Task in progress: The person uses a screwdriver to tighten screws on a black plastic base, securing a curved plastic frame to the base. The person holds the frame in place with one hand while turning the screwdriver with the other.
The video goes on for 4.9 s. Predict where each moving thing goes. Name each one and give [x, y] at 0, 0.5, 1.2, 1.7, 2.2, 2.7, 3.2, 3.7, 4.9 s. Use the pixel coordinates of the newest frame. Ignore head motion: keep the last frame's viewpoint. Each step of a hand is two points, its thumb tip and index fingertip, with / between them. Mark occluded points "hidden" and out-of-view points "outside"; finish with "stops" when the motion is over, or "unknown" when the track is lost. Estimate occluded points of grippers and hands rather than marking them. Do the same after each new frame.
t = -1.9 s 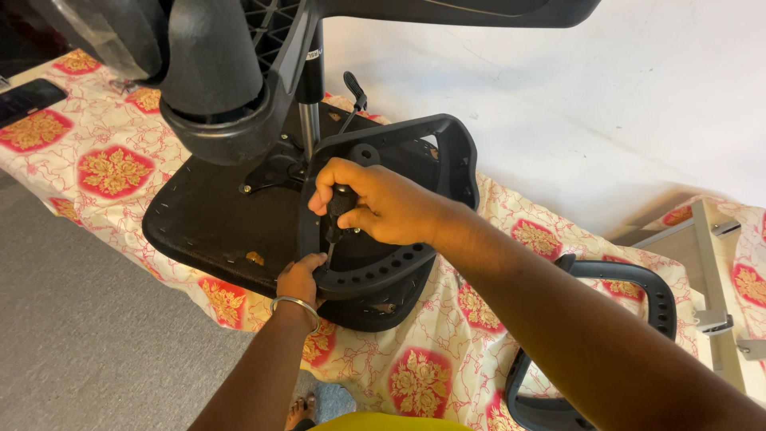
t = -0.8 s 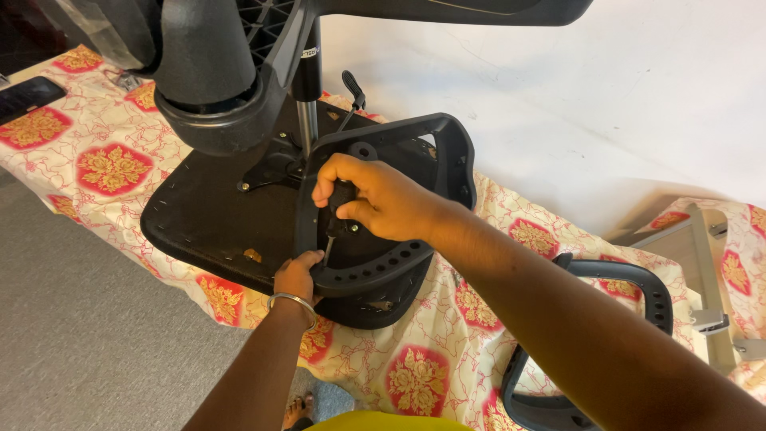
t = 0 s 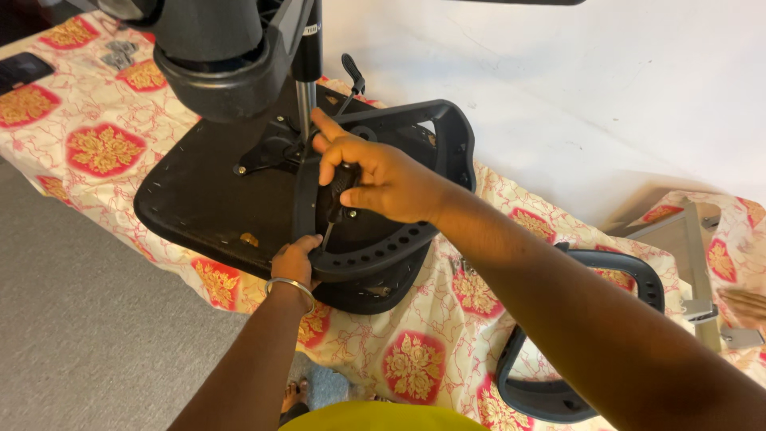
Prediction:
right hand: [341, 201]/[325, 181] [332, 189]/[332, 157] [337, 200]/[320, 176] [337, 191]/[345, 155] [334, 192]/[329, 160] [340, 203]/[317, 167] [323, 202]/[314, 178] [348, 205]/[312, 176] [322, 193]/[319, 161]

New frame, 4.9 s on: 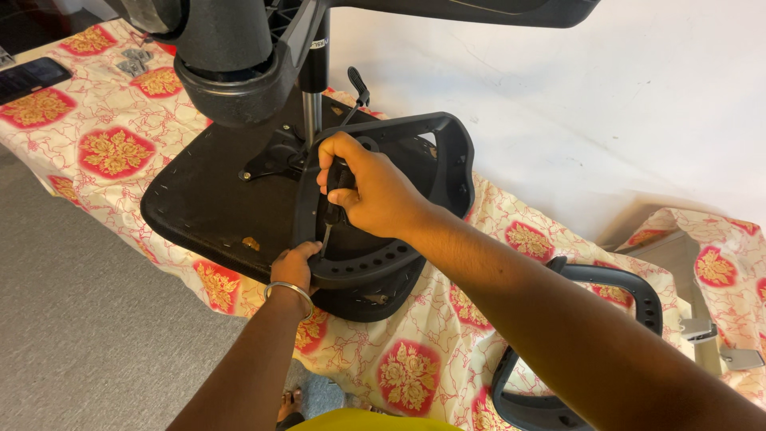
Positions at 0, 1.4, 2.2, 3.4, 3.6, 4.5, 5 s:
right hand: [329, 197]/[327, 166] [325, 198]/[321, 150] [330, 222]/[305, 190] [325, 205]/[320, 180] [332, 198]/[331, 175] [334, 232]/[326, 213] [342, 210]/[338, 191]

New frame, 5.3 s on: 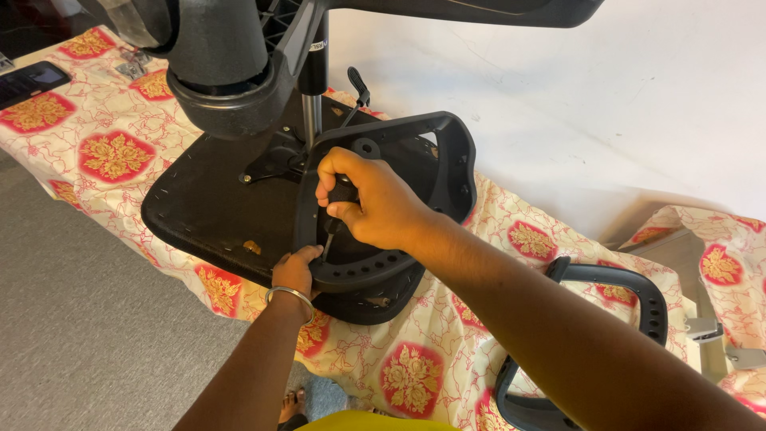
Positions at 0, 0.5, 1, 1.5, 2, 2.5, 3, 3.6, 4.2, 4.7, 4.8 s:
black-handled screwdriver: [335, 217] [331, 213] [338, 219] [347, 215] [347, 216] [342, 221] [339, 234] [332, 240] [337, 228] stops
right hand: [330, 210]/[330, 188] [323, 205]/[325, 181] [346, 226]/[318, 208] [354, 209]/[340, 198] [345, 197]/[335, 190] [342, 225]/[328, 198] [357, 234]/[339, 231] [334, 228]/[340, 229] [352, 219]/[336, 217] [366, 221]/[365, 221] [367, 219]/[367, 222]

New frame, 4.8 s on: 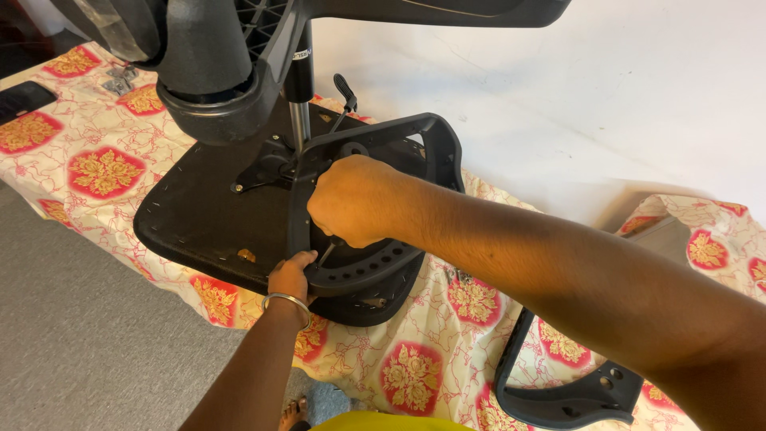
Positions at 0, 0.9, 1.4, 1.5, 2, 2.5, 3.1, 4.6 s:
black-handled screwdriver: [332, 242] [333, 242] [329, 257] [325, 263] [329, 254] [315, 262] [325, 250] [315, 256]
curved black plastic armrest frame: [377, 204] [377, 205] [375, 205] [374, 205] [363, 210] [349, 219] [360, 225] [367, 214]
left hand: [311, 251]/[310, 257] [312, 254]/[311, 257] [310, 255]/[308, 257] [309, 256]/[308, 260] [315, 268]/[309, 267] [309, 278]/[304, 274] [319, 282]/[317, 300] [308, 276]/[308, 295]
right hand: [359, 226]/[360, 230] [353, 238]/[370, 228] [351, 242]/[352, 232] [345, 248]/[349, 239] [344, 241]/[352, 233] [325, 250]/[327, 246] [296, 187]/[293, 180] [297, 198]/[309, 232]

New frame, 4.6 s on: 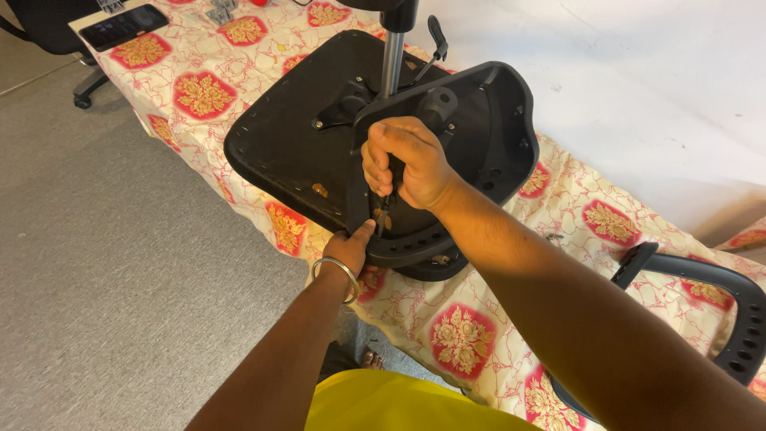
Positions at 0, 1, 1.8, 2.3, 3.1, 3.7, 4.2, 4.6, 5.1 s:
black-handled screwdriver: [390, 192] [394, 204] [408, 213] [407, 215] [389, 189] [386, 192] stops
right hand: [382, 127]/[388, 166] [394, 145]/[391, 181] [418, 163]/[416, 195] [407, 172]/[409, 201] [377, 160]/[337, 157] [363, 151]/[350, 157] [365, 150]/[352, 157] [366, 148]/[353, 155] [360, 143]/[348, 152]

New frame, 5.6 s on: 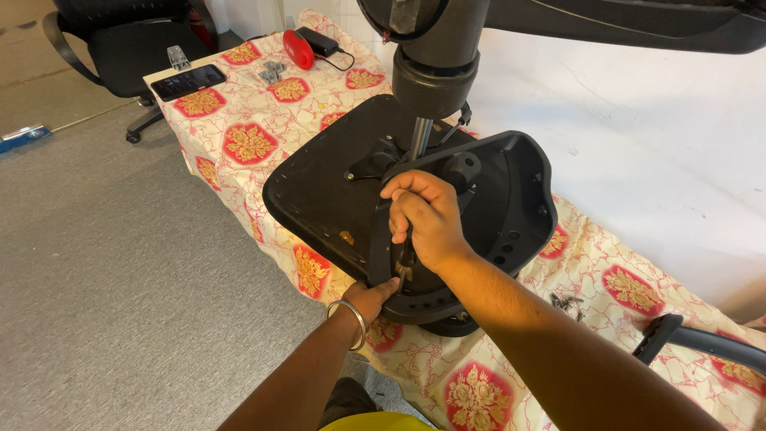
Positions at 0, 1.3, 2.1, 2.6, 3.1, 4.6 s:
black-handled screwdriver: [406, 249] [391, 262] [404, 249] [406, 249] [397, 254] [395, 249]
right hand: [400, 193]/[385, 198] [361, 221]/[346, 232] [399, 187]/[383, 193] [392, 224]/[357, 211] [374, 207]/[354, 213] [391, 183]/[395, 216]

